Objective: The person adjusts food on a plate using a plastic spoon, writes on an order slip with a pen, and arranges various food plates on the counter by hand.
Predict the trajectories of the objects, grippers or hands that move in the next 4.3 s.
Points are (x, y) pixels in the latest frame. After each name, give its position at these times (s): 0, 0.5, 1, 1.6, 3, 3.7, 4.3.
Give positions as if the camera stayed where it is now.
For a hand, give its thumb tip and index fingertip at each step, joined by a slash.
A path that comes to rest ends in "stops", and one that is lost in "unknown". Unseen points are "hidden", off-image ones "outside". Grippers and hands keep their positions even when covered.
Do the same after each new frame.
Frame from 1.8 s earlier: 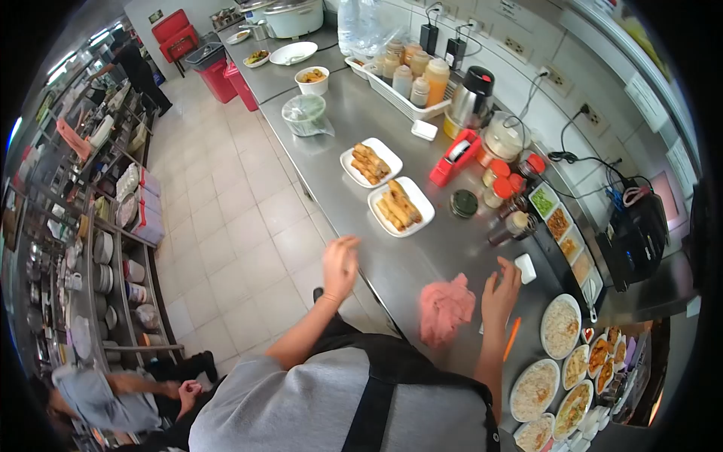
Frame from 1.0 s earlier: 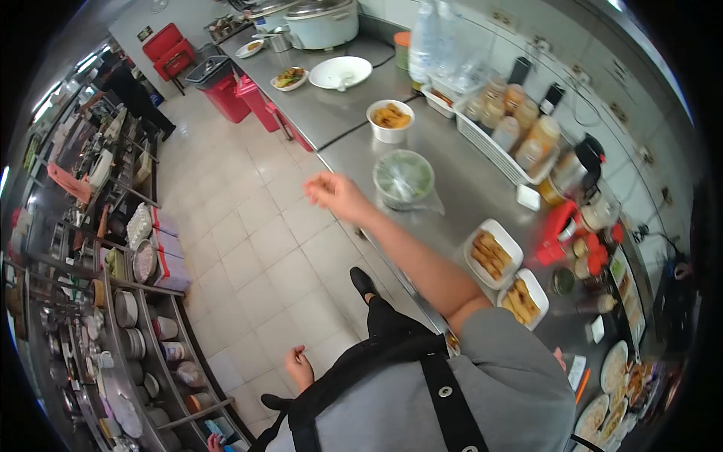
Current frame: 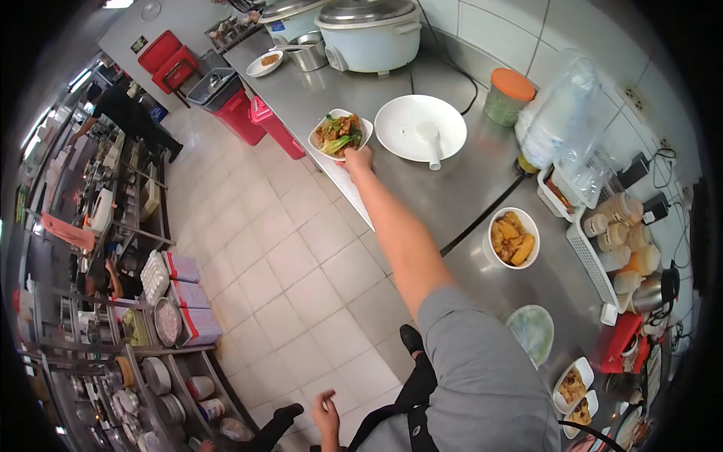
white square plate of stir-fried meat and greens: (340, 134) (453, 357) outside outside outside (592, 451) (586, 440)
pink cloth: (581, 450) (581, 450) (581, 450) outside (592, 446) outside outside
left hand: (327, 397)/(330, 393) (388, 402)/(384, 363) outside outside outside/(593, 447) (596, 446)/(597, 438) (586, 438)/(587, 429)
right hand: (346, 152)/(351, 147) (470, 375)/(464, 353) outside outside outside outside/(600, 450) unknown

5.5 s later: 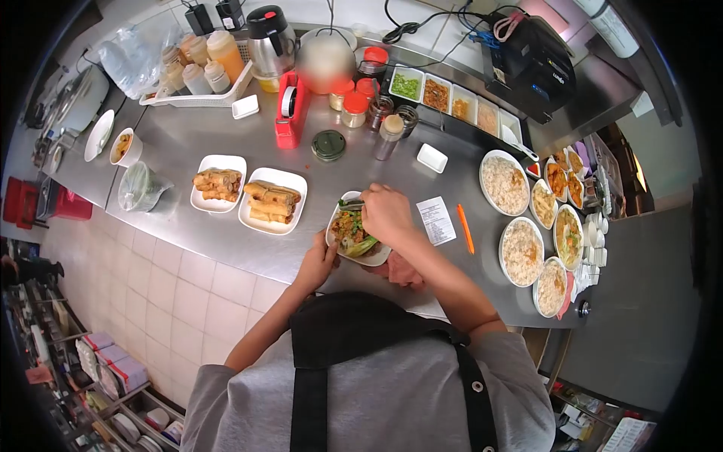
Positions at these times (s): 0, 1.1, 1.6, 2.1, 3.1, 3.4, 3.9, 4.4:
white square plate of stir-fried meat and greens: (357, 231) (365, 225) (368, 222) (352, 244) (347, 246) (349, 250) (353, 251) (353, 255)
small spoon: (352, 205) (510, 131) stops
left hand: (335, 244)/(329, 231) (328, 234)/(324, 225) (360, 252)/(350, 237) (324, 257)/(318, 235) (313, 251)/(303, 230) (320, 263)/(310, 234) (319, 255)/(320, 230) (328, 232)/(341, 223)
right hand: (368, 206)/(367, 200) (512, 135)/(520, 133) (407, 280)/(416, 273) (446, 266)/(445, 268) (390, 224)/(392, 221) (383, 224)/(384, 222) (374, 222)/(380, 222) (372, 221)/(376, 218)

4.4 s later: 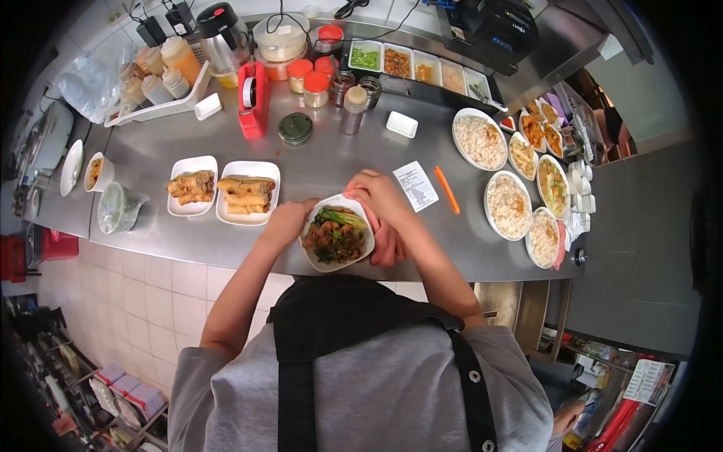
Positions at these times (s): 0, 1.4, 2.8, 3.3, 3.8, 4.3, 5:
white square plate of stir-fried meat and greens: (337, 233) (463, 231) (475, 195) stops
pink cloth: (385, 241) (372, 214) (372, 214) (379, 213) (324, 200) (335, 205) (335, 205)
orange pen: (447, 190) (447, 190) (447, 190) (451, 192) (443, 190) (457, 221) (435, 240)
white paper order slip: (415, 185) (415, 185) (415, 185) (415, 185) (415, 185) (411, 207) (411, 204)
left hand: (307, 214)/(318, 202) (441, 219)/(446, 208) (459, 198)/(454, 190) (412, 236)/(423, 222) (380, 223)/(385, 203) (395, 245)/(405, 225) (395, 251)/(405, 228)
right hand: (349, 194)/(352, 190) (513, 236)/(506, 229) (519, 236)/(511, 231) (449, 225)/(446, 221) (438, 208)/(441, 206) (443, 229)/(450, 226) (418, 234)/(422, 236)

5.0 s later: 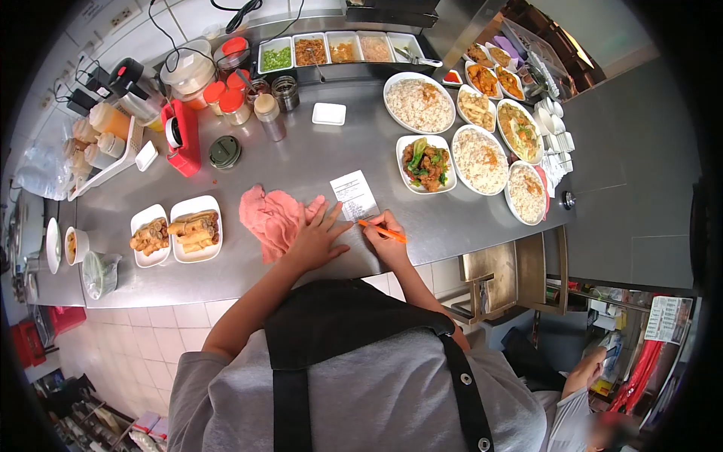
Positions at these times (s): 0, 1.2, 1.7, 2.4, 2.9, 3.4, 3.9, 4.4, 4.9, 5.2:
pink cloth: (275, 220) (275, 220) (269, 222) (280, 218) (280, 217) (279, 218) (252, 235) (325, 203) (314, 208) (274, 195)
orange pen: (382, 231) (376, 251) stops
white paper order slip: (355, 195) (348, 196) (332, 175) stops
white square plate of spring rolls: (150, 236) (150, 236) (150, 236) (149, 238) (142, 233) (137, 238) (196, 190) (260, 226) (271, 233) (275, 242)
left hand: (347, 250)/(351, 223) (339, 250)/(351, 226) (178, 278)/(180, 274) (157, 262)/(158, 259) (155, 250)/(158, 250) (147, 258)/(150, 256) (196, 232)/(200, 219) (233, 255)/(236, 239) (241, 260)/(245, 243) (247, 267)/(248, 249)
right hand: (367, 226)/(372, 226) (363, 197)/(364, 187) (286, 200)/(285, 194) (311, 209)/(314, 202) (318, 204)/(319, 206) (322, 207)/(320, 204) (271, 225)/(264, 224) (340, 192)/(333, 191) (310, 202)/(305, 200) (308, 220)/(307, 216)

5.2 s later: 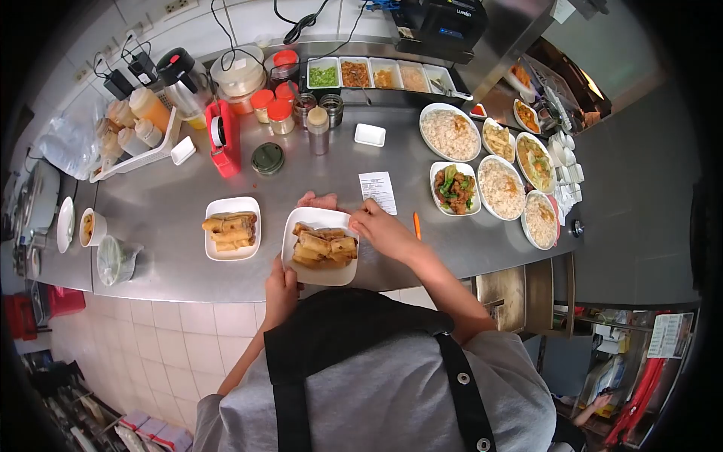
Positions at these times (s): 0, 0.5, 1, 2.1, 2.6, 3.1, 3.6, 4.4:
pink cloth: (321, 202) (316, 204) (311, 206) (311, 210) (311, 211) (320, 205) (321, 203) (385, 209)
white square plate of spring rolls: (321, 246) (332, 248) (337, 248) (352, 253) (358, 252) (346, 247) (351, 242) (351, 237)
left hand: (289, 268)/(290, 251) (300, 269)/(300, 250) (303, 266)/(304, 244) (314, 246)/(322, 235) (319, 240)/(329, 230) (309, 241)/(319, 230) (313, 241)/(321, 227) (317, 251)/(319, 239)
right hand: (355, 227)/(354, 224) (364, 224)/(367, 211) (345, 217)/(347, 197) (331, 208)/(329, 202) (337, 226)/(328, 215) (350, 199)/(347, 194) (348, 186)/(353, 186) (404, 203)/(394, 203)

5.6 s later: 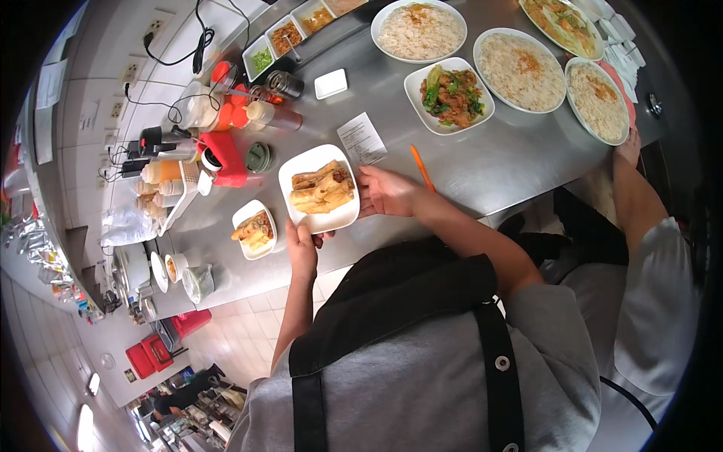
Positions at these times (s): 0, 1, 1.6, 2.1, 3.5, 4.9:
pink cloth: (364, 198) (320, 181) (334, 192) (333, 194) (326, 207) (298, 202)
white square plate of spring rolls: (320, 189) (366, 100) stops
white square plate of spring rolls: (254, 229) (254, 229) (254, 229) (254, 229) (305, 240) (340, 226)
left hand: (303, 222)/(304, 209) (348, 126)/(354, 124) (275, 209)/(283, 207) (267, 241)/(269, 234) (303, 273)/(300, 259) (314, 256)/(314, 232)
right hand: (359, 166)/(339, 186) (373, 225)/(365, 216) (375, 220)/(366, 201) (383, 208)/(385, 202) (341, 240)/(339, 237) (368, 197)/(371, 200)

